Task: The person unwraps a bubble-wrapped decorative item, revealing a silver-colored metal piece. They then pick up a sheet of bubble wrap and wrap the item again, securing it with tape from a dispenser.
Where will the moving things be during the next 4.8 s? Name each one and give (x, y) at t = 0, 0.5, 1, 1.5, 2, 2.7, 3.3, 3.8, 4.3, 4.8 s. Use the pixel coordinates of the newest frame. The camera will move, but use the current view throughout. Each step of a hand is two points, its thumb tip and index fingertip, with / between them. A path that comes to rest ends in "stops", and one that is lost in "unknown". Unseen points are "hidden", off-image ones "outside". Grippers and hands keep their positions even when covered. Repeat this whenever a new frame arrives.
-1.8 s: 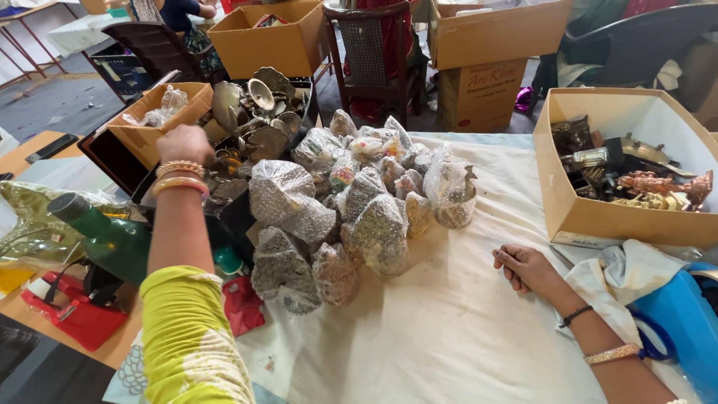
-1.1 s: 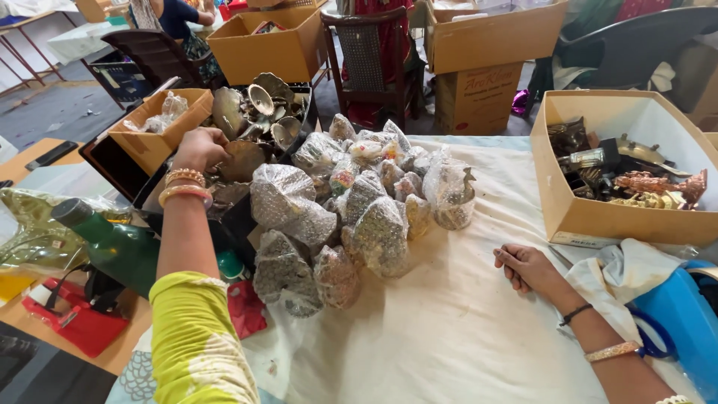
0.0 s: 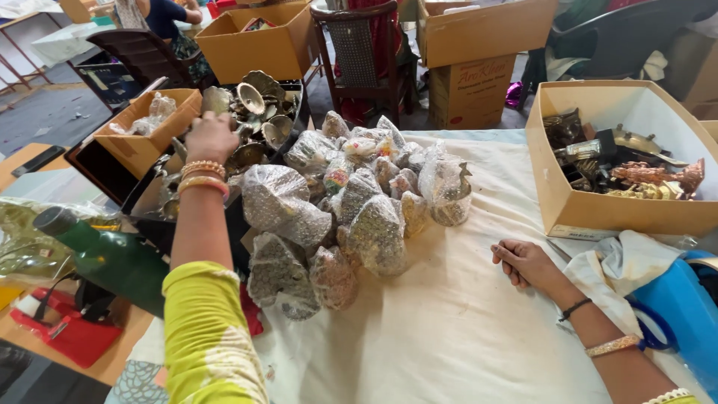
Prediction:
metal peacock figurine: hidden hidden hidden (232, 148) (228, 124) (236, 137) (224, 107) (365, 115) (510, 215) (501, 224)
left hand: (229, 137)/(221, 126) (255, 134)/(252, 133) (246, 140)/(236, 128) (220, 128)/(204, 121) (208, 108)/(199, 99) (236, 138)/(219, 113) (222, 110)/(202, 93) (361, 133)/(344, 111) (506, 221)/(496, 200) (496, 238)/(490, 219)
right hand: (494, 247)/(498, 264) (493, 247)/(498, 264) (494, 251)/(498, 268) (494, 254)/(498, 271) (492, 254)/(497, 270) (491, 255)/(495, 273) (490, 255)/(493, 271) (490, 248)/(492, 266) (557, 210)/(504, 202) (535, 218)/(515, 210)

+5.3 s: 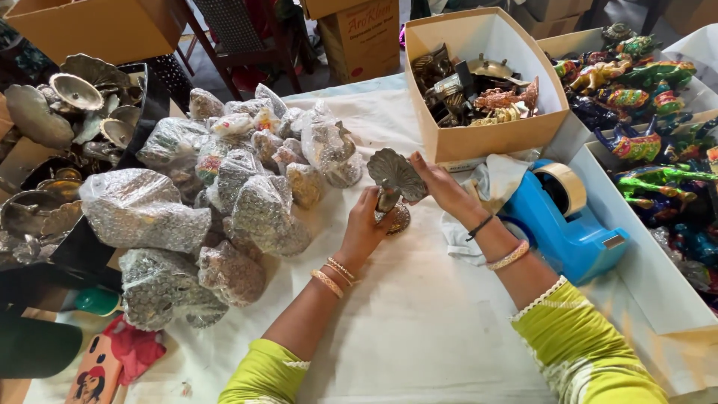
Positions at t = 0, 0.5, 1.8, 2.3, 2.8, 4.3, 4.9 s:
metal peacock figurine: (393, 189) (398, 187) (408, 192) (414, 191) (415, 190) (414, 267) (414, 267)
left hand: (392, 211)/(386, 188) (395, 204)/(385, 188) (394, 206)/(392, 192) (385, 200)/(387, 189) (385, 198)/(386, 186) (347, 285)/(331, 252) (278, 330)/(254, 293)
right hand: (416, 155)/(401, 181) (403, 190)/(394, 173) (403, 198)/(401, 198) (405, 204)/(402, 199) (399, 202)/(401, 201) (418, 184)/(420, 189) (514, 178)/(517, 151)

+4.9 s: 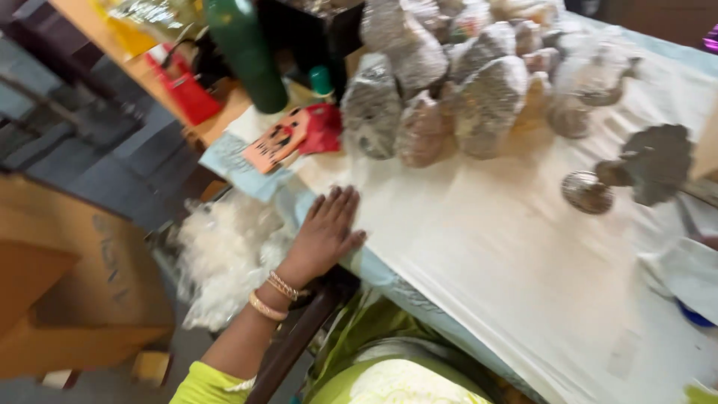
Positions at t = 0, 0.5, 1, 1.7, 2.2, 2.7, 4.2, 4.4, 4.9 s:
metal peacock figurine: (634, 171) (634, 171) (526, 142) (493, 129) (472, 114) (483, 120) (517, 125) (523, 128) (526, 140)
white wiping cloth: (684, 269) (608, 172) (521, 135) (558, 127) (477, 157) (503, 117) (606, 193) stops
left hand: (362, 231)/(353, 192) (360, 250)/(364, 230) (498, 183)/(507, 137) (468, 140)/(495, 147) (456, 138)/(479, 139) (460, 129)/(490, 138) (471, 132)/(493, 140) (480, 138)/(491, 137) (473, 134)/(470, 96)
right hand: (639, 198)/(659, 171) (629, 141)/(635, 124) (518, 142)/(524, 108) (567, 124)/(577, 100) (466, 171)/(459, 158) (517, 129)/(519, 100) (535, 133)/(524, 124) (545, 136)/(541, 123) (544, 136)/(535, 134)

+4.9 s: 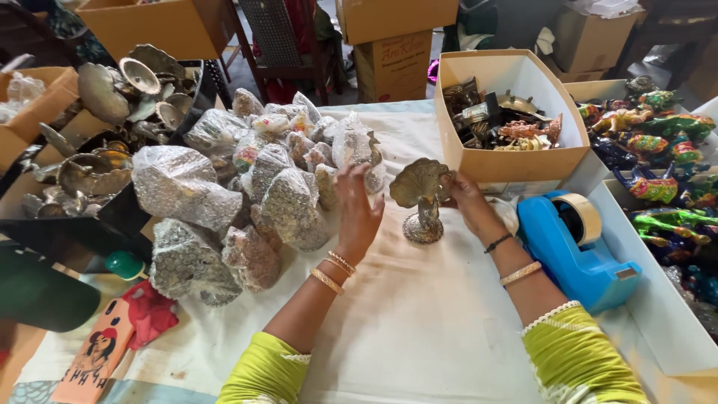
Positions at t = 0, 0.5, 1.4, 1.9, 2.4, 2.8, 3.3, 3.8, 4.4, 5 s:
metal peacock figurine: (422, 198) (428, 197) (429, 196) (431, 196) (433, 197) (440, 200) stops
large bubble-wrapped figurine: (356, 148) (353, 142) (352, 107) (234, 117) (229, 141) (222, 138) stops
small bubble-wrapped figurine: hidden hidden (400, 150) (400, 150) (400, 150) (400, 150) (401, 143) (402, 135) (375, 124) (365, 131)
left hand: (382, 195)/(368, 164) (390, 157)/(369, 128) (371, 108)/(350, 82) (224, 93)/(198, 82) (219, 111)/(179, 92) (280, 103)/(258, 75) (414, 147)/(428, 126) (410, 147)/(397, 122) (386, 125)/(365, 120) (352, 124)/(345, 121)
right hand: (444, 179)/(436, 178) (433, 194)/(431, 190) (437, 195)/(432, 194) (439, 196)/(434, 193) (442, 198)/(439, 195) (452, 203)/(446, 199) stops

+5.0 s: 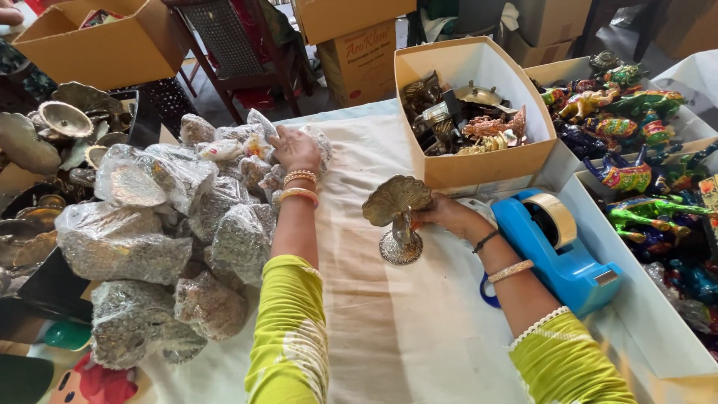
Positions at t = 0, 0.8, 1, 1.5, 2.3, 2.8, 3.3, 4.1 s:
metal peacock figurine: (398, 213) (391, 217) (386, 219) (366, 225) (362, 254) (347, 233) (336, 219) (357, 224)
white wiping cloth: (476, 209) (476, 209) (476, 209) (476, 209) (384, 227) (386, 226) (337, 247) (468, 249)
left hand: (302, 139)/(294, 137) (357, 146)/(357, 147) (360, 212)/(352, 194) (364, 227)/(344, 202) (366, 226)/(368, 218) (336, 215)/(345, 214) (320, 214)/(331, 210) (342, 214)/(348, 209)
right hand: (411, 217)/(406, 208) (407, 216)/(402, 206) (403, 218)/(398, 210) (388, 217)/(396, 226) (387, 217)/(360, 204) (396, 232)/(382, 230) (359, 263)/(330, 246) (405, 224)/(422, 196)

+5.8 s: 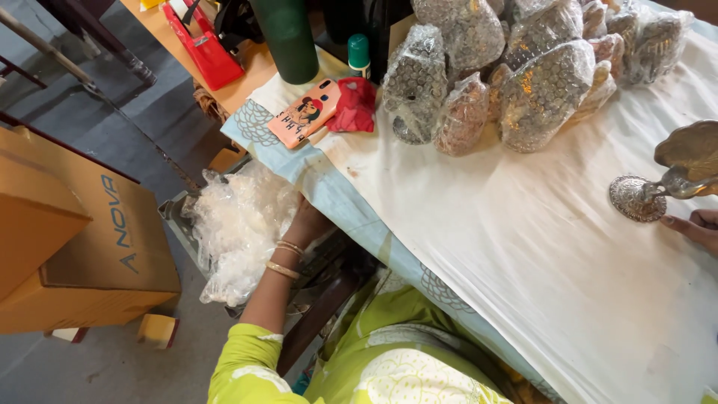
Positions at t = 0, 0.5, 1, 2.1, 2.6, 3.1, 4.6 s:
clear bubble wrap sheet: hidden (276, 209) (289, 215) (349, 200) (462, 152) (705, 187) outside
left hand: (341, 216)/(340, 195) (282, 211)/(287, 202) (297, 239)/(307, 230) (329, 246)/(326, 215) (325, 234)/(328, 219) unknown

